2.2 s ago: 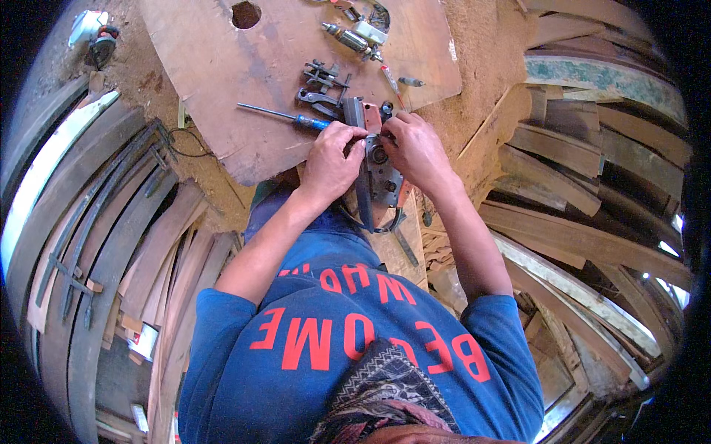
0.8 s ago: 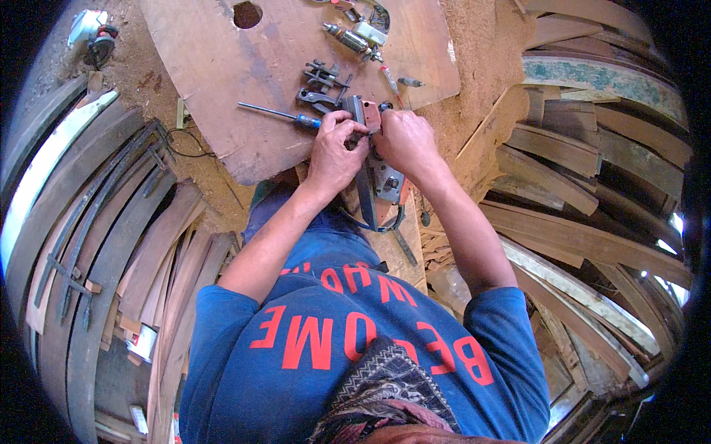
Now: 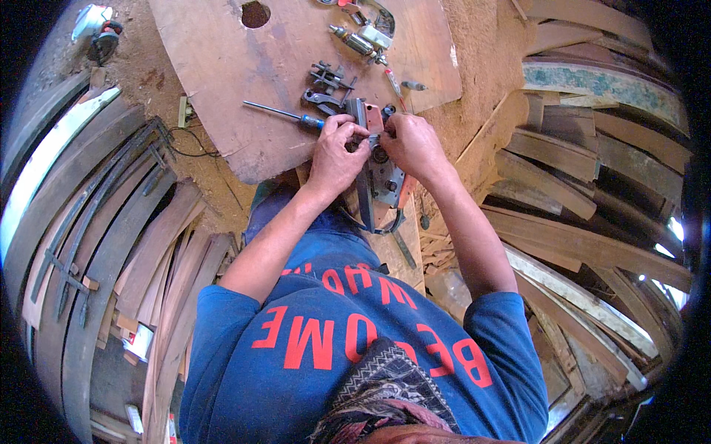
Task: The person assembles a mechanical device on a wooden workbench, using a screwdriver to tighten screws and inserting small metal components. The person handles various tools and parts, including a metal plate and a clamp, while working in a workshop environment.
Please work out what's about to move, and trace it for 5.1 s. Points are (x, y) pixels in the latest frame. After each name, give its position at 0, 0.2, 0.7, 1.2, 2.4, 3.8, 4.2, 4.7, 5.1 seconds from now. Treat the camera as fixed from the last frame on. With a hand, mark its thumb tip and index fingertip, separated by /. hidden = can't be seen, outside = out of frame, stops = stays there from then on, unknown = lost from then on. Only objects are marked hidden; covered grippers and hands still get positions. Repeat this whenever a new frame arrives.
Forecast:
right hand: (385, 135)/(393, 136) (386, 137)/(393, 137) (376, 128)/(391, 139) (379, 134)/(384, 133) (377, 20)/(375, 20) (382, 141)/(384, 135) (381, 141)/(382, 136) (380, 147)/(377, 137) (381, 140)/(381, 134)

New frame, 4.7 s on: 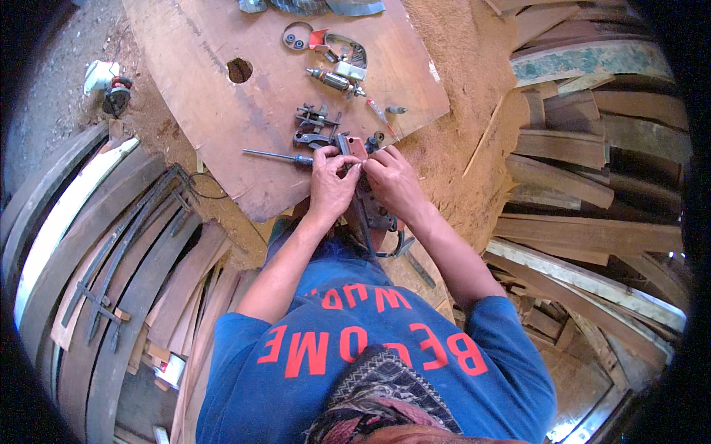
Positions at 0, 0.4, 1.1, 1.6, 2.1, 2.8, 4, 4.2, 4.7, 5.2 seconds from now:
red and silver electric planer: (366, 193) (373, 193) (376, 191) (378, 187) (380, 169) (380, 188) stops
blue-handled screwdriver: (283, 157) (283, 157) (283, 157) (283, 157) (273, 151) (441, 124) (403, 190) (404, 188) (397, 181) (393, 179)
left hand: (357, 167)/(353, 161) (360, 166)/(358, 159) (362, 161)/(361, 153) (363, 156)/(360, 149) (364, 161)/(361, 151) (362, 160)/(368, 146) (364, 166)/(366, 161) stops
right hand: (372, 174)/(367, 165) (371, 168)/(372, 162) (369, 161)/(373, 156) (370, 156)/(373, 150) (294, 150)/(294, 146) (431, 149)/(436, 128) (436, 210)/(421, 183) (439, 211)/(421, 185) (433, 207)/(420, 185) (427, 208)/(417, 188)

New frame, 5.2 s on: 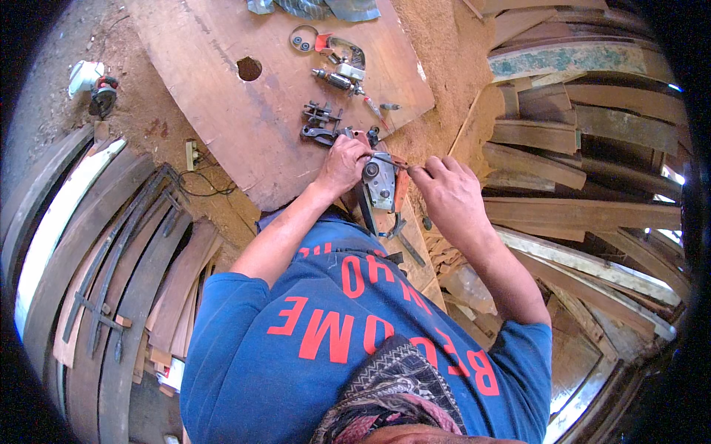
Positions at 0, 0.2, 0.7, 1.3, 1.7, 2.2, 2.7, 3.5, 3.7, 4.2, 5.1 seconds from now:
left hand: (366, 158)/(367, 155) (365, 159)/(369, 154) (370, 157)/(371, 154) (369, 158)/(371, 155) (369, 159)/(373, 155) (368, 159)/(370, 156) (366, 160)/(371, 151) (363, 160)/(366, 137) (364, 162)/(364, 137) (368, 162)/(372, 154) (364, 162)/(366, 146)
right hand: (427, 188)/(418, 172) (420, 183)/(417, 171) (416, 180)/(421, 170) (418, 178)/(412, 167) (425, 177)/(422, 164) (426, 174)/(427, 162) (433, 183)/(428, 167) (425, 185)/(426, 171) (430, 180)/(424, 163) (414, 168)/(416, 157) (420, 184)/(425, 174)

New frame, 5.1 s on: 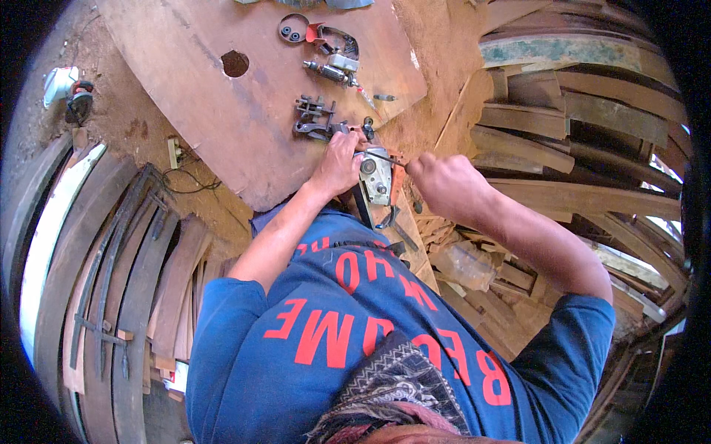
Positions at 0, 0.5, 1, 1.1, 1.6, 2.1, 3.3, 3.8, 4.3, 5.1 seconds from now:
red and silver electric planer: (374, 173) (375, 173) (375, 173) (375, 174) (375, 173) (369, 171) (365, 166) (354, 168) (345, 167) (344, 167)
blue-handled screwdriver: (400, 163) (400, 162) (400, 158) (402, 159) (403, 154) (400, 159) (430, 178) (422, 197) (410, 193) (407, 193)
left hand: (359, 156)/(361, 140) (360, 156)/(361, 136) (360, 156)/(360, 138) (361, 156)/(360, 138) (360, 157)/(360, 140) (357, 155)/(331, 134) (352, 204)/(350, 167) (336, 200)/(326, 161) (325, 209)/(313, 153) (323, 211)/(311, 152)
right hand: (421, 182)/(426, 171) (423, 185)/(421, 173) (426, 183)/(424, 167) (424, 174)/(424, 160) (427, 164)/(429, 150) (422, 174)/(417, 157) (439, 194)/(442, 182) (431, 213)/(432, 201) (420, 205)/(419, 196) (416, 206)/(419, 197)

